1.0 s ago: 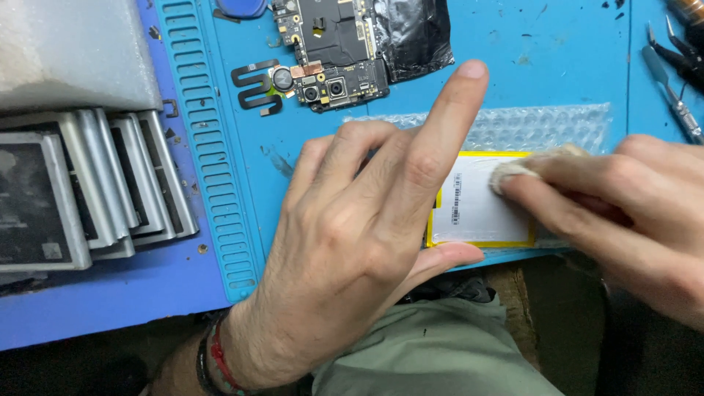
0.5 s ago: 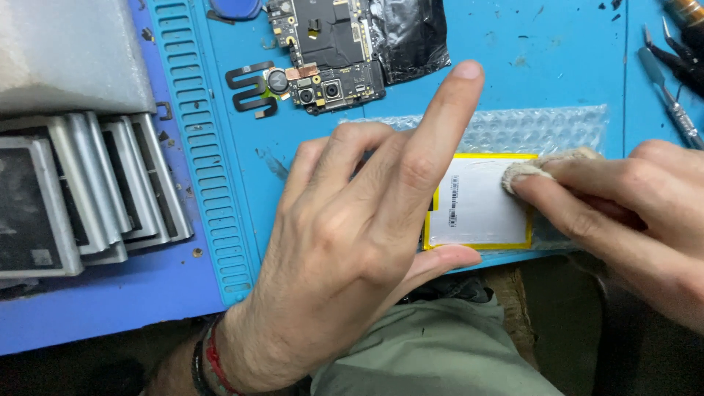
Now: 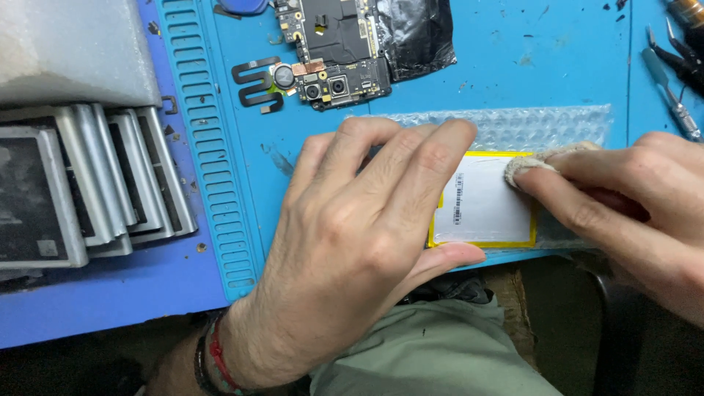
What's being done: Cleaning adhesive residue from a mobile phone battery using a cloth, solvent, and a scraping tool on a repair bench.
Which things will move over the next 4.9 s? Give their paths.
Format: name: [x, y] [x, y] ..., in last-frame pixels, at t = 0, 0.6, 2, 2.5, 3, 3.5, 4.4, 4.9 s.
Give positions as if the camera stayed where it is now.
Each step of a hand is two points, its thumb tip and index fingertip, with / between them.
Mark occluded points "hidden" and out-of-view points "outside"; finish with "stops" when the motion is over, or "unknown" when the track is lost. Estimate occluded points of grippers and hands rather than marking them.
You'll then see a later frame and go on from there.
beige cleaning cloth: [539, 162] [502, 158] [562, 160] [570, 163] [575, 166] [587, 179] outside outside
left hand: [489, 272]/[465, 134] [497, 267]/[465, 125] [497, 268]/[468, 121] [497, 268]/[472, 117] [500, 269]/[474, 114] [496, 277]/[475, 116] outside outside
right hand: [564, 213]/[524, 161] [537, 211]/[487, 166] [586, 209]/[535, 162] [595, 216]/[544, 170] [592, 219]/[545, 175] [611, 225]/[560, 181] outside unknown

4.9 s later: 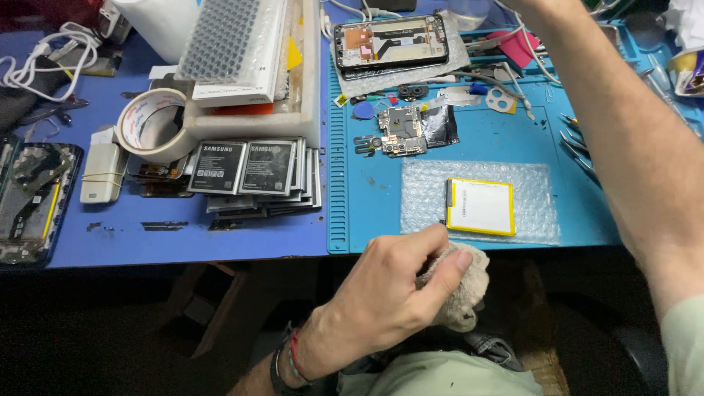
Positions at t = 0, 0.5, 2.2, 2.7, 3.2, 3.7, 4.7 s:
beige cleaning cloth: [462, 288] [489, 283] [612, 276] [593, 334] [531, 292] [508, 259] [529, 196]
clear plastic solvent bottle: [471, 12] [594, 84] outside hidden hidden hidden hidden
left hand: [462, 253]/[430, 272] [465, 234]/[497, 233] [586, 256]/[580, 259] [579, 306]/[569, 310] [529, 268]/[524, 272] [502, 231]/[492, 229] [487, 234]/[455, 163]

